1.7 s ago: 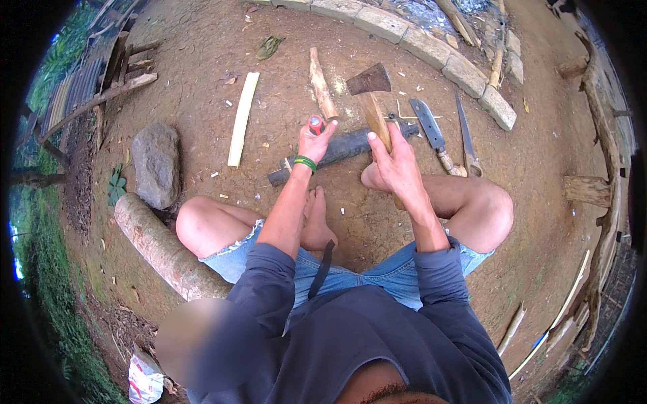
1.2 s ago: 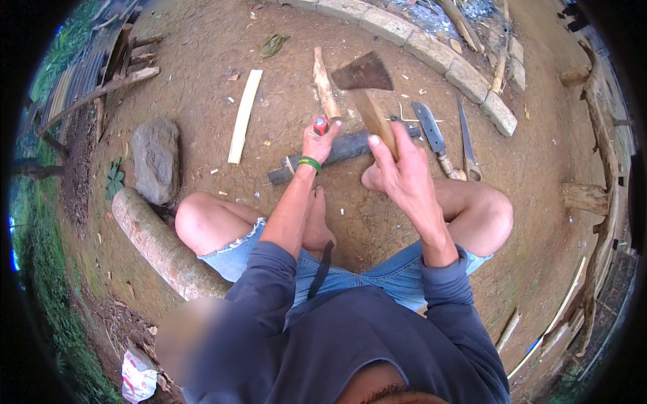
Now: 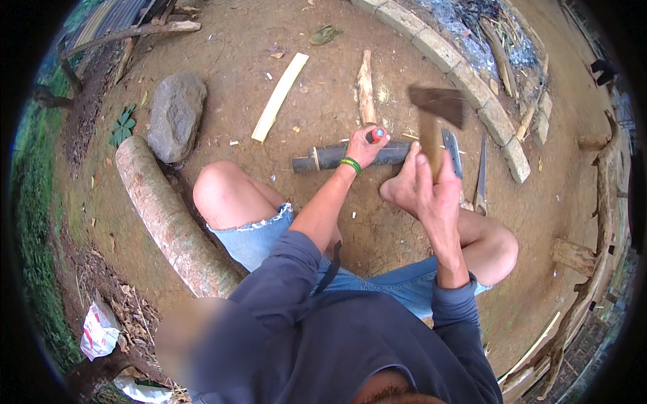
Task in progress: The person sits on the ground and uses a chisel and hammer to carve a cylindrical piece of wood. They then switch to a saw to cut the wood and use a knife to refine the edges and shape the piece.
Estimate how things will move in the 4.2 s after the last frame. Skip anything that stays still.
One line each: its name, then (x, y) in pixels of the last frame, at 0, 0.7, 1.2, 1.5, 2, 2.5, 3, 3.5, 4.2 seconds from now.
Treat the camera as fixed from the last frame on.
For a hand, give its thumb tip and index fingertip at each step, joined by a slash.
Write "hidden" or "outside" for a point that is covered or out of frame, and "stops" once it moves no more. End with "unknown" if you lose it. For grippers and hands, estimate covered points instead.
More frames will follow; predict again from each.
wooden-handled hatchet: (432, 141) (464, 137) (444, 137) (443, 149) (452, 157) (427, 169) (435, 198) (424, 190) (424, 190)
red-handled chisel: (373, 137) (373, 134) (348, 130) (388, 151) (351, 115) (327, 155) (325, 166) (325, 161) (325, 109)
dark bamboo cylinder: (354, 156) (354, 156) (354, 156) (354, 156) (354, 156) (375, 152) (372, 169) (374, 165) (368, 168)
left hand: (389, 138)/(381, 137) (389, 144)/(379, 142) (369, 136)/(356, 137) (402, 155)/(390, 156) (373, 116)/(362, 121) (344, 158)/(333, 146) (339, 180)/(330, 164) (340, 173)/(332, 159) (337, 116)/(320, 112)
right hand: (416, 161)/(422, 152) (440, 155)/(446, 147) (423, 154)/(428, 151) (431, 155)/(425, 157) (443, 160)/(435, 166) (419, 166)/(416, 173) (424, 195)/(434, 206) (431, 161)/(441, 162) (429, 166)/(441, 178)

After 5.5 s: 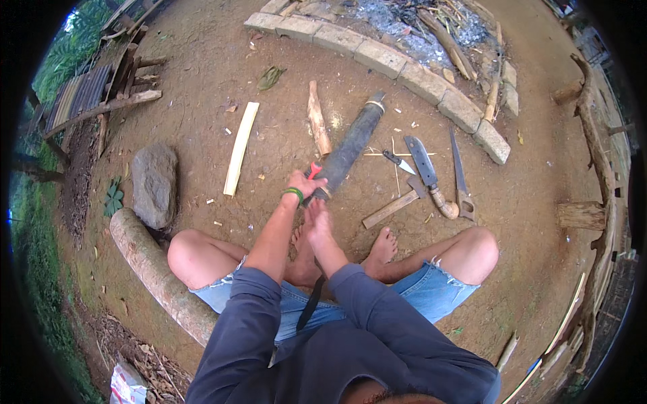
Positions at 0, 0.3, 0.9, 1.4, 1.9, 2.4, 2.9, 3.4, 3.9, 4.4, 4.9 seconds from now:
wooden-handled hatchet: (401, 202) (401, 202) (401, 202) (401, 202) (401, 202) (401, 202) (401, 202) (401, 202) (403, 206) (424, 197) (398, 174)
red-handled chisel: (309, 177) (297, 186) (298, 190) (274, 189) (272, 182) (288, 140) (362, 147) (358, 148) (365, 148) (372, 149) (370, 151)
dark bamboo cylinder: (349, 149) (350, 151) (343, 160) (328, 196) (321, 188) (327, 183) (330, 189) (331, 183) stops
left hand: (332, 180)/(314, 182) (312, 187)/(298, 184) (309, 201)/(301, 190) (281, 200)/(275, 189) (280, 187)/(275, 176) (310, 139)/(297, 146) (377, 138)/(369, 147) (378, 144)/(368, 152) (383, 147)/(373, 153) (389, 153)/(378, 158) (389, 153)/(377, 160)
right hand: (326, 198)/(321, 196) (330, 188)/(326, 186) (355, 165)/(337, 153) (335, 205)/(331, 182) (335, 199)/(327, 174) (340, 192)/(337, 170) (339, 201)/(339, 179) (343, 192)/(336, 177) (384, 204)/(399, 202) (412, 195)/(414, 201) (385, 186)/(394, 182)

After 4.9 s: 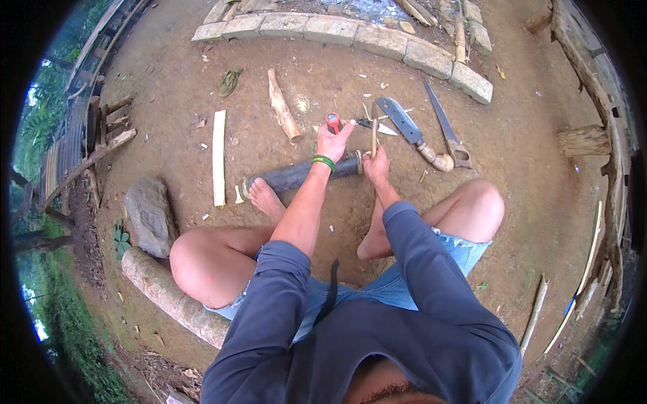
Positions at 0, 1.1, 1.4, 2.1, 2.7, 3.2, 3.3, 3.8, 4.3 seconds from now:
wooden-handled hatchet: (374, 139) (362, 131) (384, 117) (388, 93) (402, 42) (384, 61) (408, 37) (374, 77) (403, 129)
left hand: (353, 122)/(344, 132) (354, 113)/(343, 119) (358, 115)/(346, 121) (361, 117)/(350, 124) (359, 118)/(349, 126) (358, 120)/(349, 127) (355, 120)/(346, 127) (356, 120)/(348, 129) (354, 118)/(343, 126)
right hand: (365, 155)/(373, 148) (358, 141)/(368, 131) (378, 125)/(381, 125) (391, 120)/(396, 112) (407, 80)/(411, 77) (386, 93)/(397, 87) (394, 71)/(404, 64) (373, 105)/(383, 88) (399, 140)/(408, 138)

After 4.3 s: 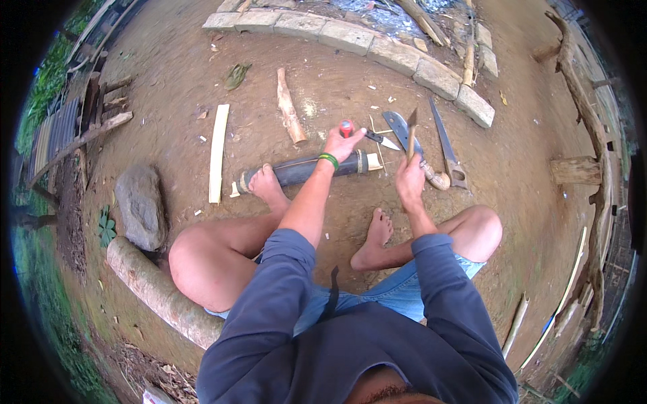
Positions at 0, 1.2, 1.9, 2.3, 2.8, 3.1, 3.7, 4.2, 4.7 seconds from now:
wooden-handled hatchet: (410, 147) (394, 182) stops
red-handled chisel: (346, 131) (357, 200) (359, 205) (358, 204) (360, 203) (362, 205) (370, 159) (377, 144) (375, 138)
dark bamboo cylinder: (305, 170) (308, 175) (304, 175) (306, 175) (308, 174) (309, 175) (302, 176) (296, 167) (309, 186)
left hand: (364, 131)/(352, 137) (312, 194)/(301, 168) (326, 178)/(308, 163) (323, 176)/(305, 167) (323, 178)/(306, 150) (315, 185)/(299, 150) (240, 169)/(225, 182) (227, 175)/(228, 184) (256, 210)/(255, 218)
right hand: (404, 157)/(413, 156) (348, 204)/(350, 214) (357, 217)/(372, 213) (353, 215)/(358, 218) (355, 212)/(362, 225) (355, 211)/(363, 225) (358, 169)/(368, 170) (361, 149)/(366, 153) (361, 147)/(367, 148)

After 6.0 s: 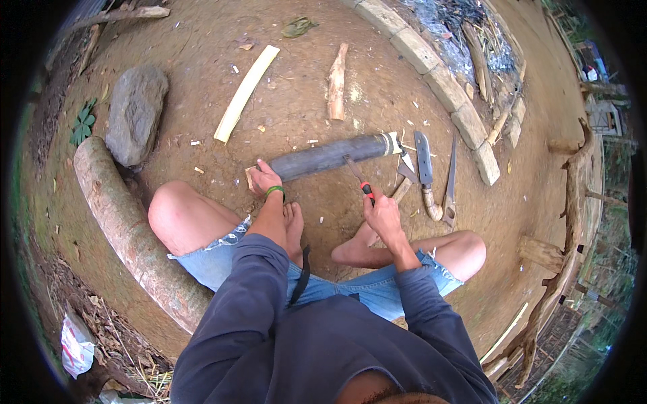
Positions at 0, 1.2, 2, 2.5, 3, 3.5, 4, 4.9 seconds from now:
red-handled chisel: (366, 188) (353, 172) (348, 167) (359, 165) (347, 172) (323, 191) (318, 199) (321, 182)
dark bamboo cylinder: (327, 157) (322, 154) (330, 152) (333, 152) (330, 155) (338, 155) stops
left hand: (259, 159)/(258, 171) (258, 167)/(261, 174) (267, 168)/(269, 178) (269, 168)/(272, 175) (268, 167)/(269, 175) (277, 162)/(275, 164) (278, 165)/(279, 169) (278, 157)/(277, 160)
right hand: (367, 197)/(371, 188) (346, 180)/(357, 180) (338, 184)/(352, 174) (351, 180)/(356, 177) (340, 183)/(351, 180) (319, 208)/(325, 201) (316, 215)/(324, 206) (321, 192)/(332, 190)

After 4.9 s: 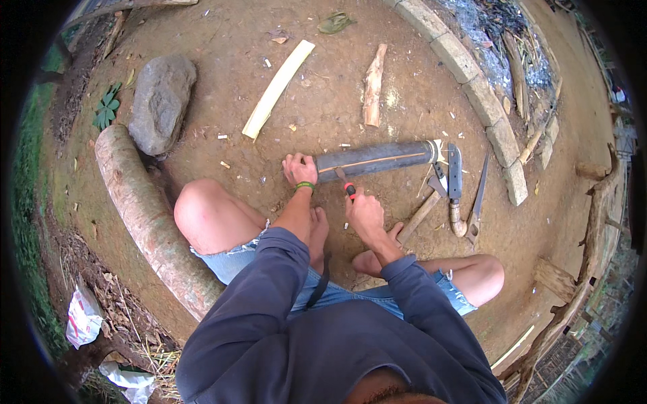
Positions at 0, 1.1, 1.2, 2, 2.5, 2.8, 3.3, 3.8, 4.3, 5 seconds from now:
wooden-handled hatchet: (424, 210) (424, 210) (424, 210) (424, 210) (424, 210) (424, 210) (429, 207) (446, 185) (446, 175) (432, 172)
red-handled chisel: (350, 189) (348, 134) (347, 134) (352, 188) (349, 194) (351, 197) (341, 201) (332, 198) (332, 199) (328, 192)
left hand: (307, 156)/(305, 160) (304, 158)/(305, 159) (304, 158)/(304, 159) (304, 158)/(301, 159) (310, 152)/(299, 156) (377, 167)/(362, 141) (348, 189)/(337, 194) (342, 181)/(340, 188) (343, 181)/(340, 189) (340, 174)/(340, 181)
right hand: (349, 199)/(359, 198) (340, 142)/(349, 136) (339, 140)/(347, 134) (353, 198)/(359, 185) (349, 202)/(356, 195) (351, 203)/(356, 197) (404, 205)/(419, 210) (425, 190)/(438, 188) (433, 182)/(442, 175) (408, 169)/(409, 175)

